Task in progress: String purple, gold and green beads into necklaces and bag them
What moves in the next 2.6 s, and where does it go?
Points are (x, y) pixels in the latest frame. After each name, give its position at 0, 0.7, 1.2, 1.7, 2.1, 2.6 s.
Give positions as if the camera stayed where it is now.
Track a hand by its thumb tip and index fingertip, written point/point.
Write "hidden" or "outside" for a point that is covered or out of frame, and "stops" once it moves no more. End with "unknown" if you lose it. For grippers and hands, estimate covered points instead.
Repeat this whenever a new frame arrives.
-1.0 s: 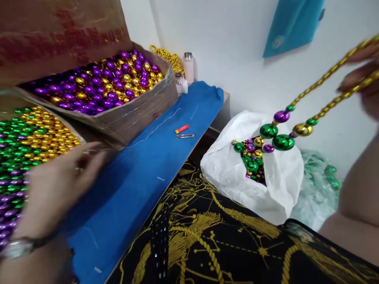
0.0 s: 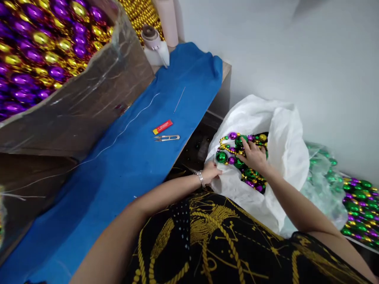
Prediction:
purple, green and gold bead necklace: (237, 150) (251, 157) hidden hidden hidden hidden
white woven sack: (261, 162) (264, 162) (252, 159) (251, 160) (251, 159) (265, 159)
left hand: (229, 172)/(225, 168) (224, 181)/(227, 170) (230, 194)/(232, 178) (209, 174)/(211, 166) (227, 149)/(226, 136) (209, 134)/(216, 123)
right hand: (239, 154)/(243, 138) (241, 159)/(244, 147) (256, 145)/(255, 140) (273, 108)/(288, 92) (292, 131)/(286, 129) (376, 115)/outside

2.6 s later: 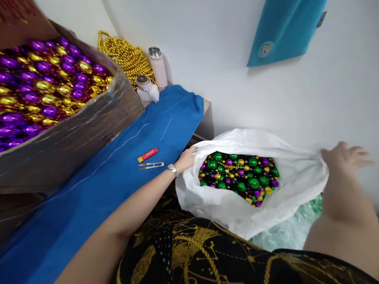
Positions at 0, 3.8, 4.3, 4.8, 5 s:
white woven sack: (249, 181) (250, 173) (249, 177) (216, 202) (199, 202)
left hand: (194, 159)/(201, 148) (204, 178)/(205, 162) (200, 181)/(204, 157) (176, 217)/(184, 197) (135, 248)/(145, 222)
right hand: (325, 140)/(345, 139) (250, 138)/(257, 138) unknown

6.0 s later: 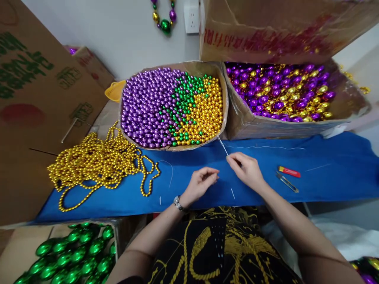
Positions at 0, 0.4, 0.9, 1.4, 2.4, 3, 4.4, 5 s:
long white thread: (243, 148) (221, 161) (222, 165) (232, 153) (227, 156) (223, 157) (238, 157) (237, 160)
left hand: (218, 174)/(219, 172) (215, 166)/(219, 165) (239, 191)/(234, 194) (228, 177)/(227, 180) (214, 176)/(215, 177) (171, 173)/(178, 165) (208, 175)/(204, 178) (203, 174)/(202, 176)
right hand: (229, 157)/(227, 160) (247, 206)/(246, 209) (270, 214)/(270, 218) (264, 148)/(264, 149) (249, 175)/(245, 174) (205, 176)/(205, 177) (213, 165)/(212, 166) (209, 178)/(206, 179)

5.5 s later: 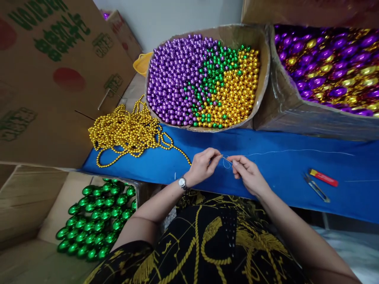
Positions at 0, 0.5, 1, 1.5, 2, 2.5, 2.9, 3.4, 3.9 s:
long white thread: (264, 153) (263, 153) (263, 154) (265, 154) (269, 154) (270, 153) (283, 157) (265, 159) hidden
left hand: (221, 158)/(221, 159) (226, 160)/(226, 160) (226, 159)/(225, 162) (226, 159)/(224, 162) (225, 159)/(227, 160) (227, 157)/(226, 161) (222, 158)/(221, 162) (217, 158)/(217, 152) (192, 155)/(192, 151)
right hand: (232, 161)/(227, 161) (228, 162)/(223, 155) (232, 161)/(228, 160) (229, 160)/(225, 153) (228, 158)/(226, 156) (240, 146)/(239, 150) (262, 143)/(257, 146) (221, 161)/(215, 153) unknown

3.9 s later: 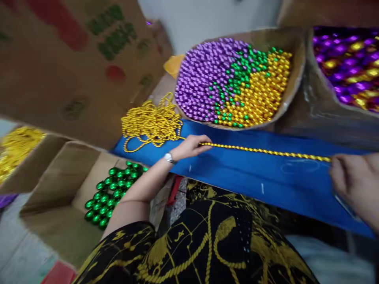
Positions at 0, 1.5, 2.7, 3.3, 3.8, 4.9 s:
long white thread: hidden (307, 173) (306, 174) (301, 173) (310, 161) (316, 162)
long gold bead strand: (152, 124) (154, 123) (158, 124) (161, 124) (164, 123) (161, 120)
left hand: (210, 148)/(209, 146) (189, 168)/(189, 168) (190, 168)/(189, 169) (189, 168)/(188, 167) (194, 159)/(194, 159) (216, 149)/(211, 153)

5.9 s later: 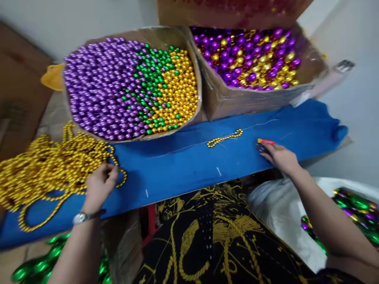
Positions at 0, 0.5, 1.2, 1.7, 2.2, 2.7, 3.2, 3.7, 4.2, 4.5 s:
metal thread snips: (266, 153) (197, 151) (184, 148) (203, 144) (293, 136) (359, 166) (279, 179) (273, 177) (272, 157) (275, 155)
long white thread: (204, 142) (181, 149) (248, 127) (248, 127) (252, 147) (280, 156) (249, 135) (249, 134) (256, 134) (259, 132)
long gold bead strand: (53, 170) (47, 171) (42, 172) (51, 170) (70, 165) stops
left hand: (117, 169)/(116, 173) (105, 172)/(103, 178) (85, 166)/(86, 171) (154, 153)/(152, 152) (252, 137)/(253, 144) (276, 148)/(270, 150) (265, 169)/(262, 173) (271, 172)/(268, 175) (272, 160)/(264, 161) (269, 152)/(261, 154)
right hand: (262, 151)/(262, 145) (201, 154)/(197, 146) (187, 149)/(187, 146) (205, 145)/(203, 143) (272, 136)/(269, 137) (321, 167)/(312, 170) (282, 183)/(276, 175) (276, 178)/(272, 175) (273, 158)/(270, 152) (287, 139)/(279, 137)

